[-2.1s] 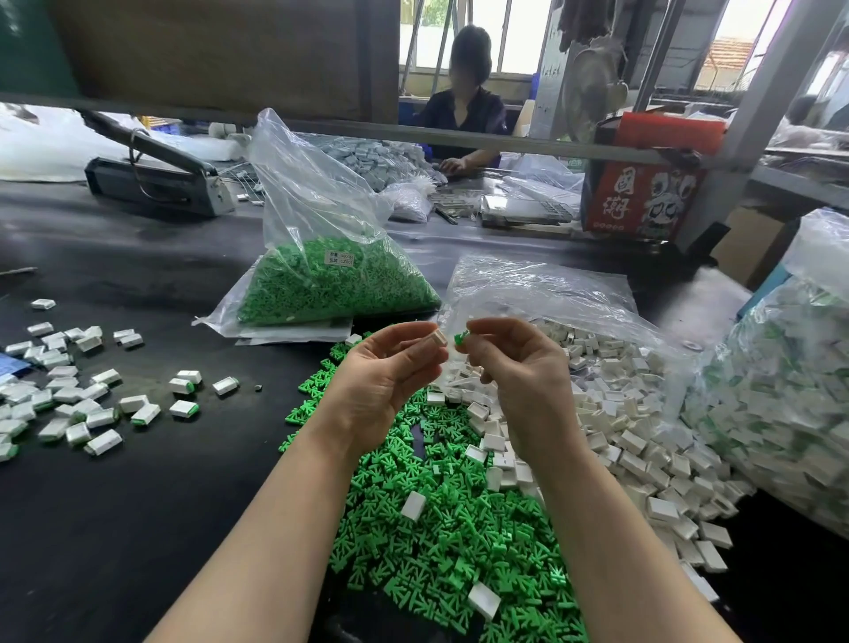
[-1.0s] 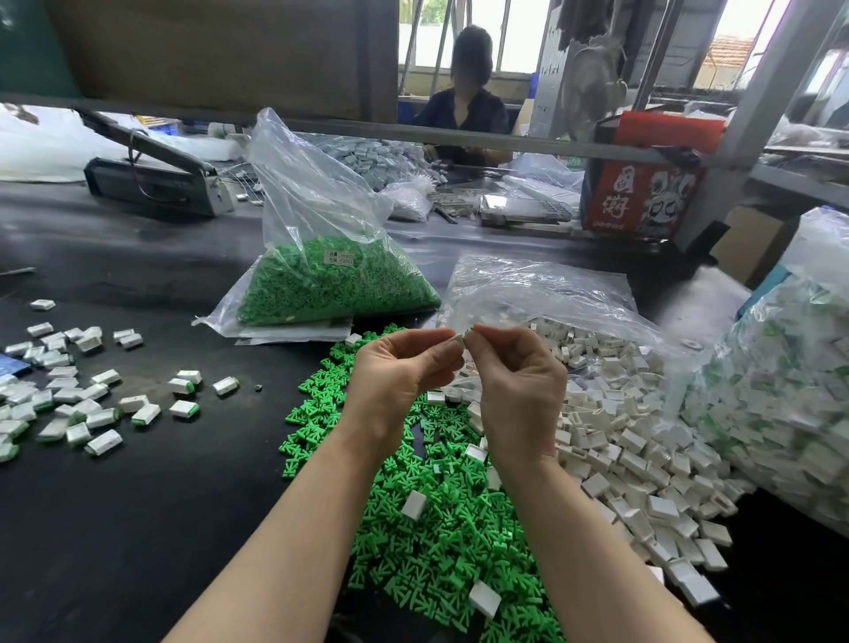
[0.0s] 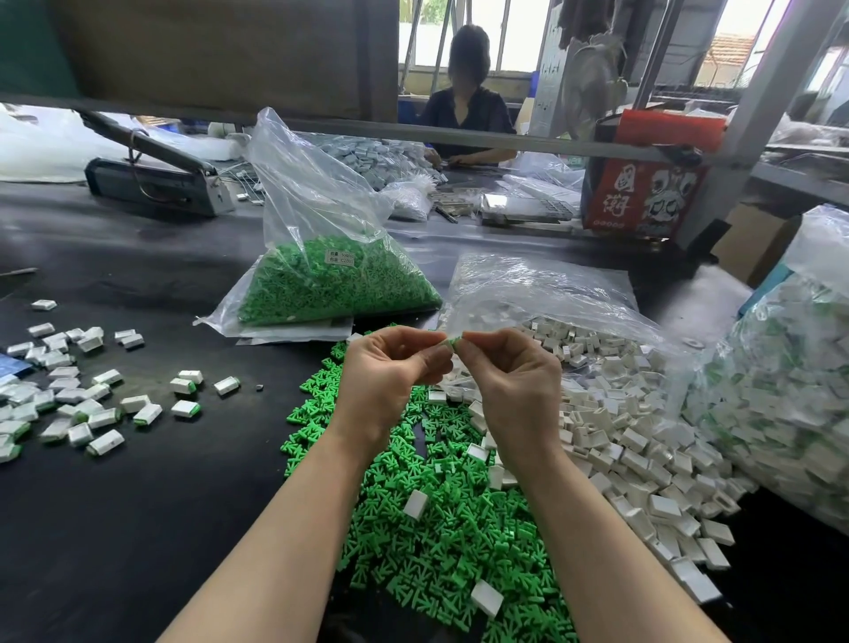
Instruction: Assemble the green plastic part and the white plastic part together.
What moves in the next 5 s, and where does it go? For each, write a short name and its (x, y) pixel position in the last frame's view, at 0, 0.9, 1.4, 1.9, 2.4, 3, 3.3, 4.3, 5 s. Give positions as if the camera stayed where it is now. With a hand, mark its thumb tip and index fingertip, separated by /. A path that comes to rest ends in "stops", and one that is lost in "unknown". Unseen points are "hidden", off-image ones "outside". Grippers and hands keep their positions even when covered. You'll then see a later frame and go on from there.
small green plastic clip: (454, 341) (455, 354) (453, 354) (452, 363) (457, 355) (464, 347) (464, 353) (464, 345) (461, 338)
left hand: (451, 350)/(447, 341) (450, 357)/(453, 348) (442, 349)/(444, 375) (446, 354)/(466, 379) (450, 353)/(462, 376) (452, 341)/(479, 359) (451, 346)/(477, 368) (461, 349)/(470, 368) (453, 343)/(458, 333)
right hand: (456, 346)/(461, 341) (451, 358)/(460, 382) (457, 349)/(462, 388) (455, 357)/(473, 394) (457, 349)/(448, 392) (470, 341)/(456, 374) (464, 351)/(458, 381) (462, 351)/(465, 366) (469, 332)/(440, 357)

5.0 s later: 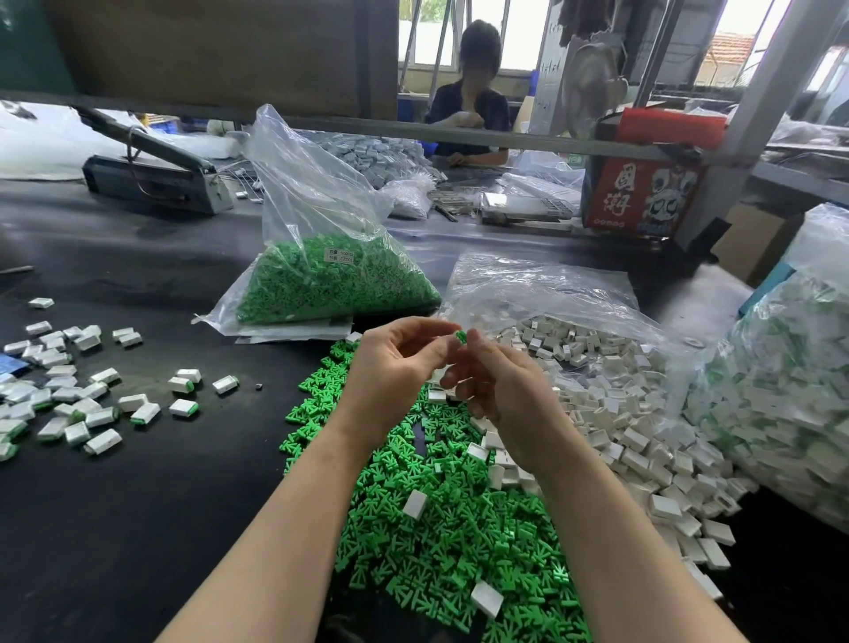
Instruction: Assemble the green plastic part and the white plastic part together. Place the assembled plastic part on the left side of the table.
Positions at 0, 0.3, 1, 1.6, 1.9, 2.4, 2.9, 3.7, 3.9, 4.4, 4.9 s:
small green plastic clip: (462, 337) (451, 342) hidden hidden hidden hidden (466, 334) (300, 370) (266, 377) (191, 393) (191, 393)
small white plastic housing: (454, 339) hidden hidden hidden hidden hidden (460, 343) (289, 373) (254, 379) (177, 393) (177, 393)
left hand: (453, 341)/(458, 332) (448, 343)/(456, 335) (453, 357)/(464, 344) (460, 355)/(470, 351) (456, 360)/(466, 351) (451, 358)/(466, 351) (460, 345)/(465, 339) (235, 360)/(238, 348) (212, 379)/(224, 353) (430, 383)/(434, 377) (438, 400)/(437, 394)
right hand: (469, 330)/(440, 356) (457, 336)/(439, 357) (452, 346)/(428, 358) (458, 337)/(444, 372) (457, 342)/(442, 369) (457, 344)/(444, 376) (466, 339)/(453, 384) (481, 349)/(476, 383) (446, 393)/(453, 400) (423, 413)/(440, 399) (447, 404)/(454, 400)

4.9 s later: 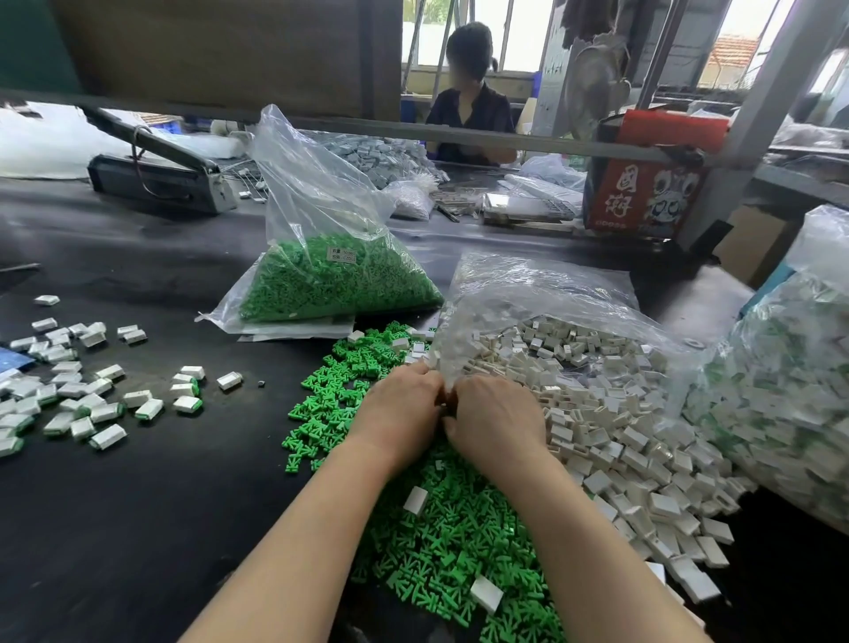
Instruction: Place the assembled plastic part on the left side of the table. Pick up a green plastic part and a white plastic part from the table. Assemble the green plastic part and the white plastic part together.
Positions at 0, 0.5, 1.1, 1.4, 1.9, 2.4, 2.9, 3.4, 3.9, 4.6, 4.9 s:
small white plastic housing: hidden (428, 357) (435, 331) (440, 332) (447, 335) (454, 338) (458, 335) (459, 334) hidden hidden hidden
left hand: (439, 398)/(438, 392) (443, 372)/(433, 343) (445, 336)/(446, 322) (442, 332)/(440, 331) (440, 332)/(438, 335) (454, 335)/(452, 328) (457, 341)/(459, 334) (460, 339)/(464, 332) (458, 343)/(465, 371) (466, 338)/(492, 352) (459, 342)/(490, 348)
right hand: (448, 402)/(455, 399) (448, 397)/(451, 387) (463, 343)/(467, 327) (466, 339)/(470, 325) (463, 337)/(465, 324) (461, 338)/(465, 324) (465, 338)/(469, 323) (469, 332)/(472, 327) (468, 335)/(468, 367) stops

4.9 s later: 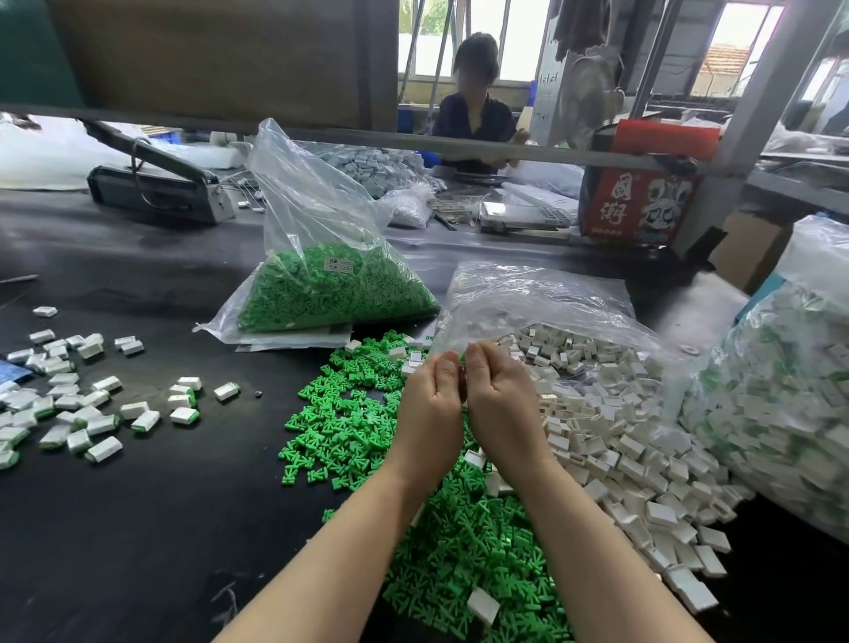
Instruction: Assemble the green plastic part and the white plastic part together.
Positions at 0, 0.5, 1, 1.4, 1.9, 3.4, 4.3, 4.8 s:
small green plastic clip: hidden hidden (469, 353) (466, 352) (468, 350) (460, 363) (453, 346) (450, 335)
left hand: (454, 351)/(486, 357) (456, 354)/(485, 361) (456, 351)/(481, 384) (456, 345)/(486, 373) (458, 344)/(482, 373) (455, 354)/(470, 387) (451, 354)/(477, 368) (447, 338)/(474, 358)
right hand: (467, 347)/(459, 378) (467, 346)/(463, 381) (480, 345)/(464, 380) (476, 343)/(464, 379) (478, 341)/(466, 378) (465, 354)/(459, 389) (456, 354)/(440, 383) (462, 356)/(444, 385)

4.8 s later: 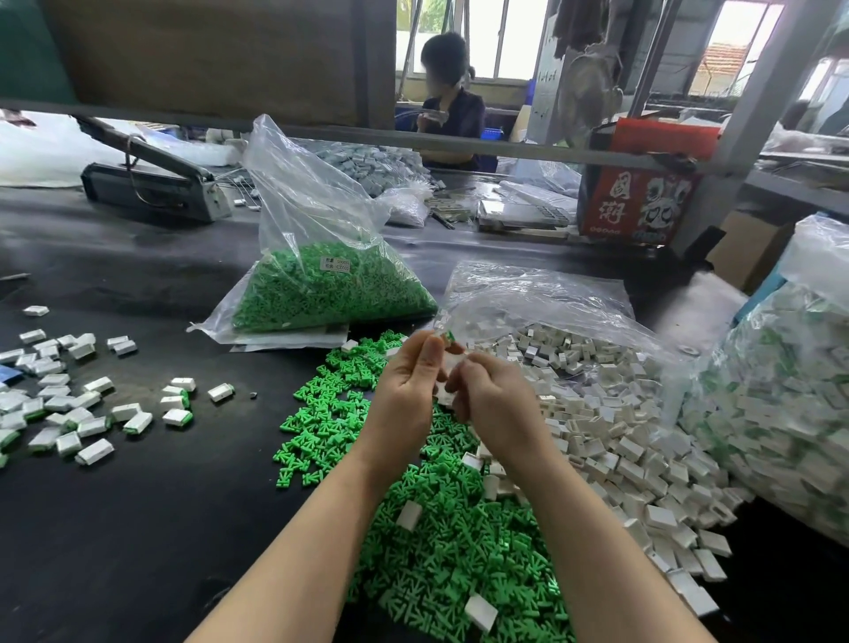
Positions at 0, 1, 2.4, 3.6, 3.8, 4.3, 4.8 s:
small green plastic clip: (447, 337) hidden hidden (469, 343) (469, 341) (467, 338) (335, 362)
small white plastic housing: (443, 343) hidden hidden (465, 355) (467, 353) (463, 352) (328, 370)
left hand: (444, 340)/(472, 360) (460, 350)/(470, 344) (463, 365)/(468, 364) (458, 347)/(471, 335) (462, 343)/(472, 332) (458, 347)/(467, 332) (233, 367)/(243, 359)
right hand: (459, 357)/(442, 386) (461, 334)/(436, 350) (463, 345)/(427, 367) (476, 340)/(465, 381) (475, 342)/(469, 386) (470, 341)/(466, 384) (471, 368)/(467, 402)

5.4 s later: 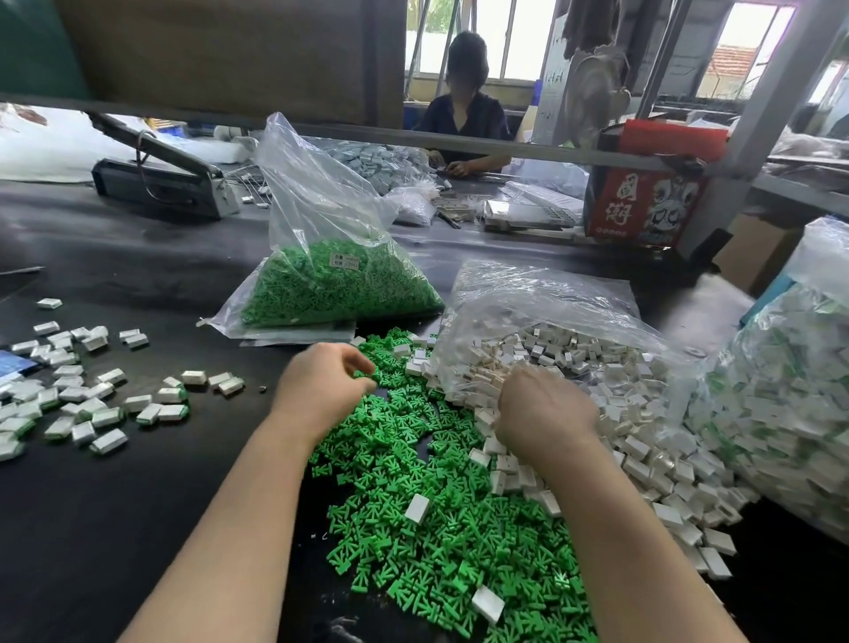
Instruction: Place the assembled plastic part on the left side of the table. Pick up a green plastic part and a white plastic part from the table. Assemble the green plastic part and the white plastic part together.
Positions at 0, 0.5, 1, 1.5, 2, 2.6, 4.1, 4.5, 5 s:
small white plastic housing: hidden hidden hidden hidden (440, 399) (438, 343) (453, 346) (457, 347) (457, 352)
left hand: (375, 380)/(377, 371) (429, 436)/(439, 403) (427, 437)/(422, 399) (436, 411)/(449, 388) (441, 398)/(441, 400) (434, 345)/(443, 325) (463, 352)/(471, 346) (455, 344)/(472, 380) (465, 353)/(463, 384)
right hand: (519, 403)/(511, 412) (456, 418)/(444, 408) (430, 434)/(429, 429) (433, 438)/(432, 433) (456, 384)/(463, 381) (473, 347)/(474, 338) (472, 345)/(475, 337) (478, 342)/(481, 330) (470, 346)/(474, 337)

